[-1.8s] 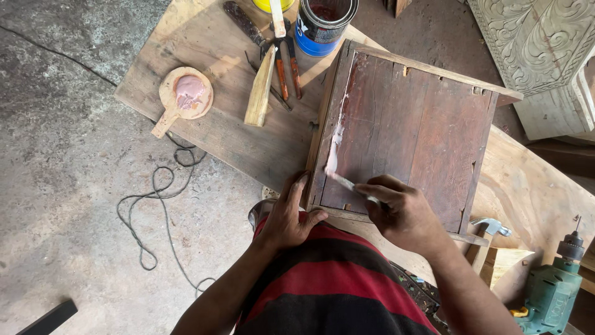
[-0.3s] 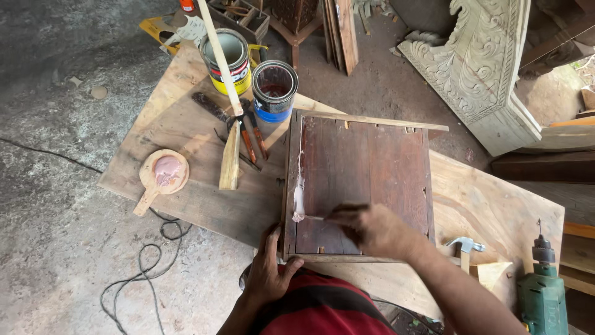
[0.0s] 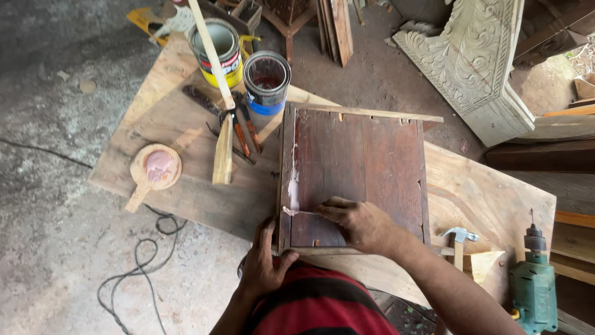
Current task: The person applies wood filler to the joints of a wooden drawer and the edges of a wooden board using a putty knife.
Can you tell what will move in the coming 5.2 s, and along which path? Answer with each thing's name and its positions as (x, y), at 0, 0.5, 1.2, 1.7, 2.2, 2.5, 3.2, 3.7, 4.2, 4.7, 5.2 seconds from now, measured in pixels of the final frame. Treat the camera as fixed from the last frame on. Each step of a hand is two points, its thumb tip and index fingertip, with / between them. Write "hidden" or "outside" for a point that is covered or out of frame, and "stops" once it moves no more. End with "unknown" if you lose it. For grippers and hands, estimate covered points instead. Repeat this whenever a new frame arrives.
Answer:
wooden drawer: (353, 179) (354, 180) (353, 166) (352, 168) (353, 169) (353, 167) (352, 166) (353, 164) (355, 164) (371, 181) (369, 189)
putty knife: (314, 214) (327, 185) (319, 180) (315, 195) (321, 183) (324, 182) (322, 211) (321, 211) (318, 214) (333, 227) (334, 227)
left hand: (296, 253)/(275, 218) (298, 255)/(276, 220) (300, 249)/(276, 213) (300, 249)/(276, 215) (300, 249)/(277, 215) (301, 250)/(277, 215) (302, 251)/(277, 214) (303, 249)/(278, 215) (305, 248)/(279, 213) (313, 254)/(288, 217) (321, 254)/(284, 212)
right hand: (341, 224)/(314, 205) (353, 204)/(330, 186) (342, 195)/(323, 178) (339, 193)/(320, 189) (341, 187)/(323, 181) (341, 188)/(326, 176) (342, 216)/(327, 204) (343, 213)/(324, 202) (340, 226)/(326, 212) (361, 243)/(335, 226) (354, 245)/(338, 228)

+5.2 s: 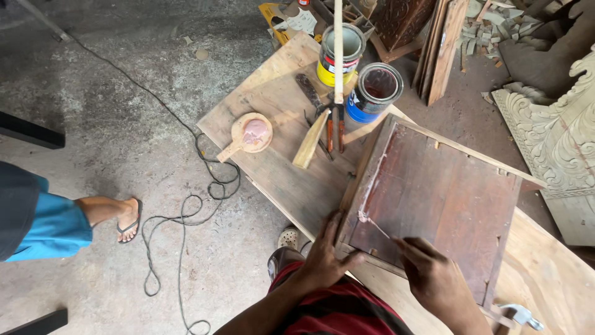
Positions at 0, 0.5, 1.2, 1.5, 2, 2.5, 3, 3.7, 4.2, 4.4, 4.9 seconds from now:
wooden drawer: (433, 214) (438, 212) (429, 196) (426, 195) (424, 193) (420, 189) (418, 190) stops
putty knife: (388, 236) (385, 241) (387, 226) (377, 237) (382, 222) (374, 247) (372, 232) (385, 206) (373, 234) (370, 245) (375, 232)
left hand: (366, 257)/(341, 209) (365, 255)/(341, 208) (363, 252)/(339, 205) (362, 251)/(338, 204) (361, 250)/(335, 203) stops
right hand: (403, 260)/(392, 238) (403, 254)/(391, 240) (400, 245)/(387, 230) (395, 255)/(382, 242) (403, 234)/(389, 227) (399, 255)/(380, 247) (400, 241)/(380, 235) (410, 211)/(391, 208) (394, 248)/(380, 236) (392, 260)/(377, 249) (401, 238)/(384, 231)

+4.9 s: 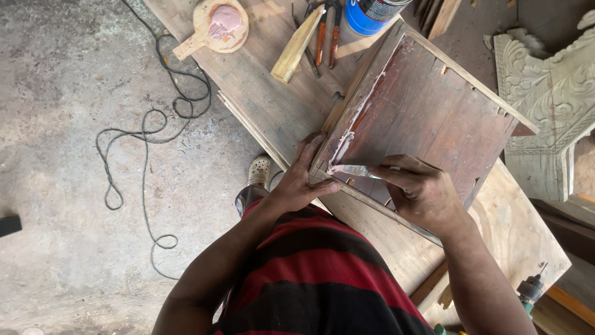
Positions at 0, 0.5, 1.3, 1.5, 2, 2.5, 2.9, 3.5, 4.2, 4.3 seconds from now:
putty knife: (362, 171) (362, 166) (357, 167) (368, 150) (368, 149) (374, 149) (379, 148) (355, 172) (373, 144) (364, 153)
right hand: (389, 181)/(372, 171) (388, 177)/(368, 168) (395, 172)/(369, 164) (408, 157)/(378, 155) (404, 153)/(378, 150) (394, 171)/(379, 156) (408, 168)/(382, 153) (388, 190)/(362, 175) (393, 167)/(375, 154) (387, 165)/(369, 155)

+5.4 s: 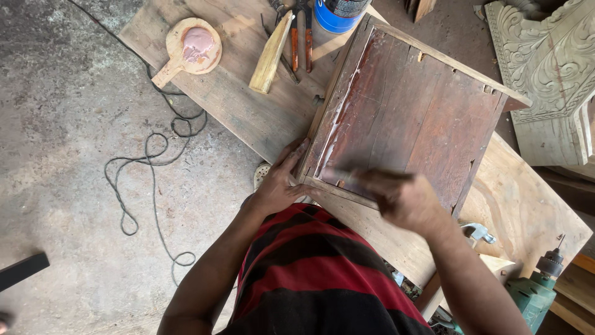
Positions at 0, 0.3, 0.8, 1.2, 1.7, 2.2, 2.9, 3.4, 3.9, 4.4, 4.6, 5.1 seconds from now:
wooden drawer: (403, 121) (406, 120) (407, 121) (407, 121) (407, 125) (406, 126) (403, 131) (395, 129) (418, 136) (421, 136) (417, 130) (408, 131)
putty knife: (350, 175) (351, 168) (347, 181) (366, 150) (353, 168) (377, 136) (471, 196) (473, 215) (472, 216) (392, 130) (377, 145) (373, 161)
left hand: (320, 195)/(305, 138) (318, 190)/(307, 141) (314, 183)/(305, 142) (315, 187)/(303, 144) (313, 185)/(303, 144) (312, 186)/(302, 146) (312, 181)/(310, 151) (310, 177)/(312, 155) (317, 181)/(316, 156) (310, 163)/(313, 144) (309, 154)/(316, 137) (310, 129)/(315, 122)
right hand: (378, 180)/(356, 170) (380, 171)/(358, 161) (375, 193)/(351, 175) (390, 173)/(367, 156) (381, 173)/(364, 151) (379, 158)/(375, 141) (470, 209)/(473, 195) (475, 221)/(480, 223) (469, 224)/(472, 229) (405, 151)/(403, 130) (392, 158)/(387, 133) (389, 172)/(385, 155)

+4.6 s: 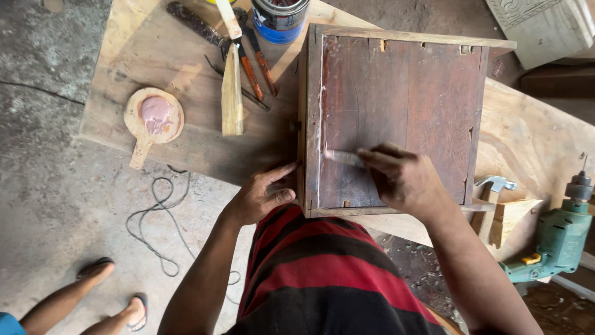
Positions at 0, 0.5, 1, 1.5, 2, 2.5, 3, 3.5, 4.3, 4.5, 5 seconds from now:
wooden drawer: (392, 123) (384, 127) (381, 134) (381, 141) (474, 137) (478, 143) (526, 150) (424, 124) (446, 141) (447, 142) (498, 200)
putty knife: (355, 160) (357, 179) (477, 211) (452, 230) (454, 225) (451, 207) (465, 197) (494, 233) (505, 303) (506, 296) (411, 234)
left hand: (292, 193)/(295, 163) (284, 165)/(288, 148) (297, 74)/(290, 55) (309, 54)/(302, 33) (356, 133)/(363, 72) (339, 223)/(347, 140) (353, 214)/(321, 101) (264, 72)/(283, 71) (305, 23)/(321, 48) (320, 25)/(333, 53) (342, 85)/(349, 110)
right hand: (376, 168)/(361, 145) (377, 184)/(367, 169) (474, 222)/(479, 220) (450, 233)/(449, 235) (462, 226)/(463, 221) (463, 204)/(456, 199) (479, 195)/(472, 182) (497, 235)/(499, 233) (499, 310)/(509, 307) (501, 309)/(507, 296) (423, 272)/(424, 247)

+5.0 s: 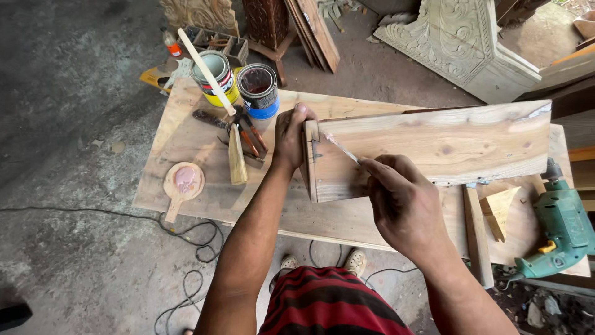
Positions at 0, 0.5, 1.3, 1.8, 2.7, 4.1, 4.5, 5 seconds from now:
putty knife: (355, 159) (358, 156) (343, 173) (348, 154) (338, 159) (354, 140) (347, 154) (365, 151)
right hand: (376, 186)/(363, 162) (366, 174)/(357, 152) (372, 199)/(345, 173) (371, 181)/(355, 157) (355, 183)/(337, 164) (389, 157)/(358, 133) (380, 161)/(353, 140) (381, 164)/(362, 151)

